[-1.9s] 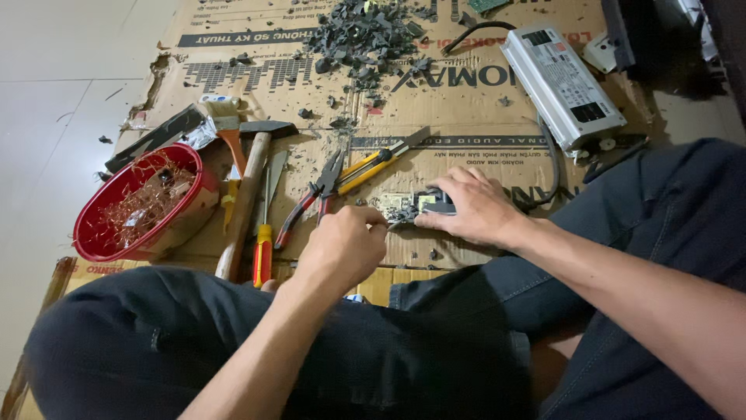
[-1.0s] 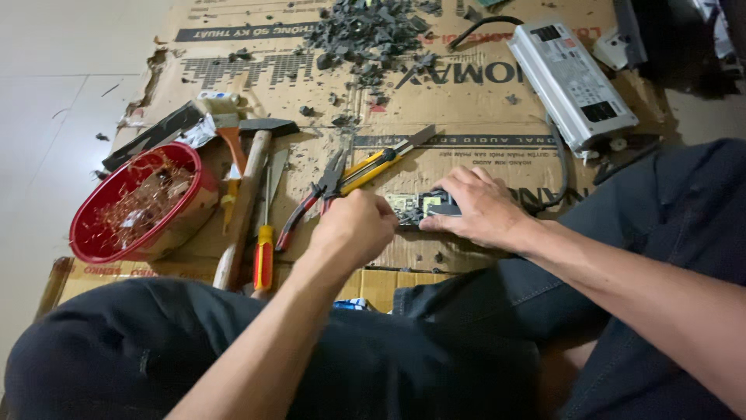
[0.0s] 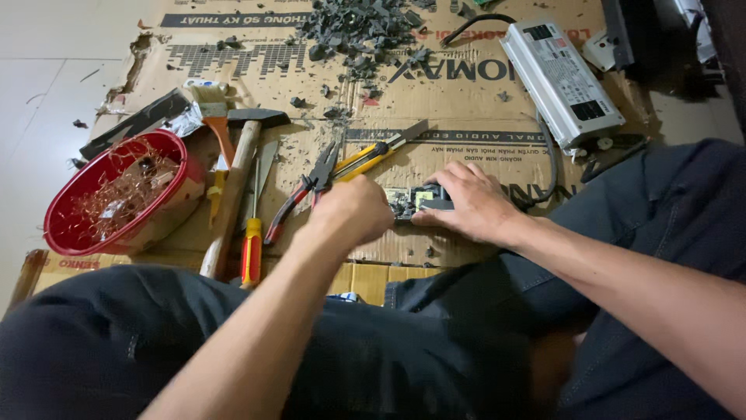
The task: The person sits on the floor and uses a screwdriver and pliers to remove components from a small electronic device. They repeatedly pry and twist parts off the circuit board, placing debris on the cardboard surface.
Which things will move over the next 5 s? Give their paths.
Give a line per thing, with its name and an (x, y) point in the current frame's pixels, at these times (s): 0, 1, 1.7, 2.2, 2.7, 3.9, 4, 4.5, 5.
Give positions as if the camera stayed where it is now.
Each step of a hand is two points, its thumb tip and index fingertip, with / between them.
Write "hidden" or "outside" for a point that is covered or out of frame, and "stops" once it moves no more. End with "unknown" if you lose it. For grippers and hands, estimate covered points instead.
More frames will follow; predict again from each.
left hand: (380, 217)/(386, 223) (366, 225)/(370, 223) (393, 253)/(393, 252) (382, 235)/(393, 231) (377, 233)/(393, 235) (395, 233)/(399, 228) (386, 229)/(400, 232) (387, 222)/(382, 224) (372, 222)/(387, 224)
right hand: (418, 214)/(426, 185) (419, 239)/(430, 197) (421, 235)/(436, 198) (410, 227)/(434, 185) (414, 226)/(434, 188) (412, 228)/(437, 190) (413, 225)/(437, 187) (414, 219)/(435, 184) (417, 228)/(435, 191)

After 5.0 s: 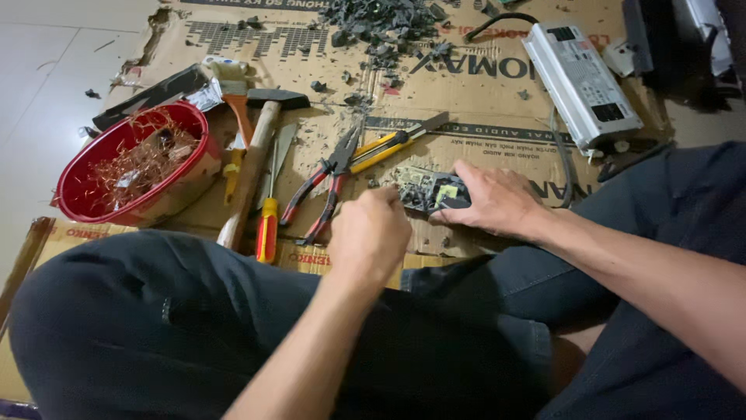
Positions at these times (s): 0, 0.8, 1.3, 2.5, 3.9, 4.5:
potted circuit board: (449, 192) (447, 192) (447, 192) (448, 193) (452, 179) (470, 180)
small amber-handled screwdriver: hidden hidden hidden hidden (381, 189) (398, 174)
left hand: (395, 206)/(408, 211) (404, 225)/(414, 215) (402, 215)/(415, 215) (410, 218)/(413, 223) (404, 217)/(404, 217) (402, 202)/(411, 192)
right hand: (436, 217)/(454, 182) (436, 216)/(454, 181) (431, 218)/(454, 180) (444, 219)/(454, 179) (423, 155)/(427, 164) (471, 173)/(469, 207)

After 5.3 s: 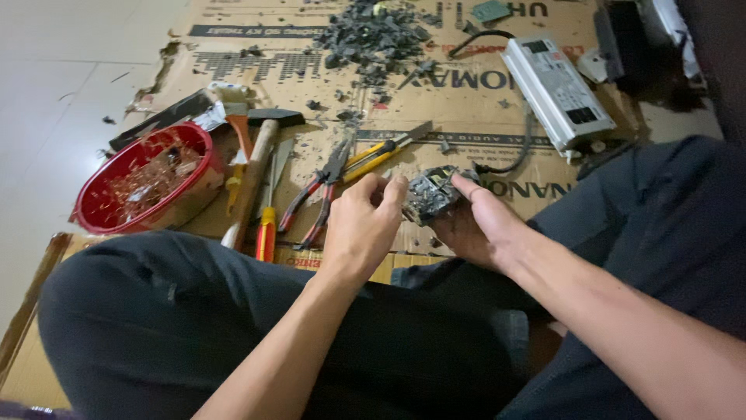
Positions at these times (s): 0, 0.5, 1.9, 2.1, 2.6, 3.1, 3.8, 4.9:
potted circuit board: (438, 191) (435, 193) (442, 207) stops
small amber-handled screwdriver: (384, 182) (384, 181) (397, 236) (396, 233) (397, 233) (395, 229) (395, 227) hidden
left hand: (406, 180)/(399, 198) (402, 182)/(402, 195) (387, 227)/(376, 243) (391, 227)/(387, 238) (387, 230)/(388, 238) (391, 227)/(388, 237) (382, 229)/(383, 240) (393, 231)/(389, 237)
right hand: (449, 172)/(431, 182) (451, 174)/(434, 188) (445, 234)/(445, 184) stops

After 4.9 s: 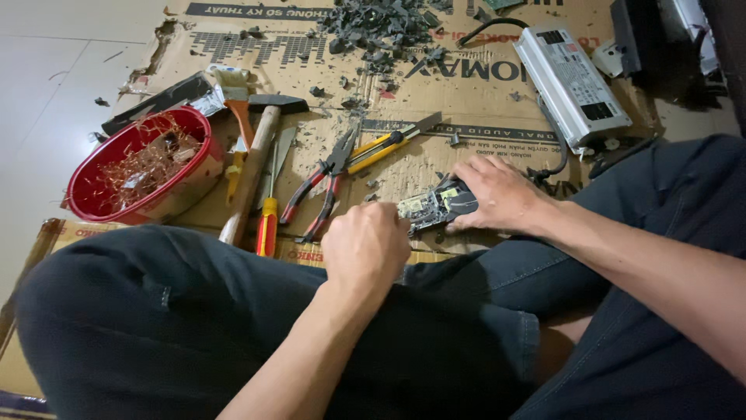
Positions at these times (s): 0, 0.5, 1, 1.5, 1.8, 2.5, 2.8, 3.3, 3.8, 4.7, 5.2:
potted circuit board: (446, 203) (451, 201) (451, 201) (451, 202) (448, 202) (449, 202) (451, 199) (456, 195) (466, 191) (485, 186) (477, 187)
small amber-handled screwdriver: hidden hidden hidden hidden hidden (407, 212) (396, 210) (379, 208) (363, 206) stops
left hand: (400, 228)/(395, 234) (408, 236)/(401, 241) (405, 224)/(400, 232) (406, 226)/(400, 233) (394, 230)/(389, 239) (405, 221)/(401, 224) (404, 227)/(405, 229) (412, 215)/(414, 224) (344, 175)/(329, 174) (369, 219)/(347, 200) (295, 207)/(276, 208)
right hand: (454, 229)/(455, 178) (451, 228)/(454, 178) (451, 229)/(456, 177) (454, 227)/(456, 178) (453, 229)/(456, 176) (451, 229)/(454, 178) (454, 227)/(456, 176) (448, 225)/(461, 174) (472, 176)/(478, 218) (474, 156)/(466, 167) (485, 140)/(451, 166)

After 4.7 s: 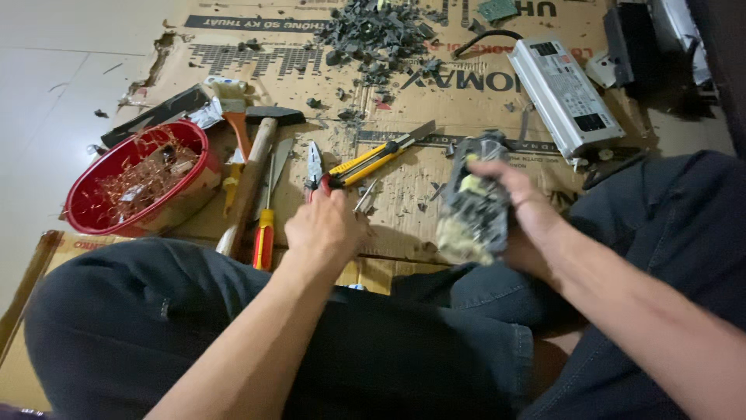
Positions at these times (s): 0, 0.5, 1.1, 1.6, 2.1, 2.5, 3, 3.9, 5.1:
potted circuit board: (476, 201) (469, 200) (458, 213) (458, 203) (458, 203) (461, 201) (453, 206) (459, 201) (458, 201)
yellow and red screwdriver: (266, 219) (259, 213) (405, 258) (422, 276) (422, 280) (436, 281) (412, 276) (433, 267) (419, 273)
left hand: (362, 231)/(341, 212) (289, 219)/(270, 220) (410, 271)/(400, 285) (425, 290)/(406, 300) (425, 288)/(406, 300) (439, 278)/(429, 324) (400, 294)/(404, 303) (439, 289)/(417, 287) (430, 293)/(402, 273)
right hand: (464, 171)/(457, 181) (476, 154)/(443, 179) (489, 169)/(448, 176) (496, 165)/(454, 178) (493, 162)/(447, 180) (490, 164)/(451, 181) (484, 164)/(441, 186) (491, 164)/(453, 181) (494, 167)/(455, 183)

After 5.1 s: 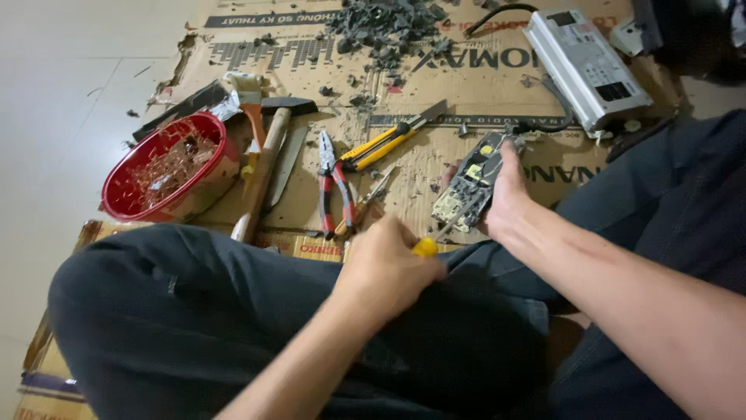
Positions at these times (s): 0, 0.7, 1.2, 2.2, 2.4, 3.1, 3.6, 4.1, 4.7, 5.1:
potted circuit board: (472, 181) (472, 183) (472, 183) (470, 182) (473, 182) (474, 180) (475, 182) (477, 179) (479, 177) (485, 169)
yellow and red screwdriver: (427, 247) (436, 251) (427, 261) (429, 242) (430, 242) (433, 239) (430, 253) (433, 264) (438, 239) (438, 255)
left hand: (439, 267)/(412, 250) (458, 274)/(424, 255) (432, 238)/(454, 254) (425, 260)/(411, 240) (443, 248)/(415, 265) (434, 257)/(417, 254) (430, 261)/(409, 252) (447, 231)/(455, 258) (420, 252)/(418, 245) (446, 229)/(452, 256)

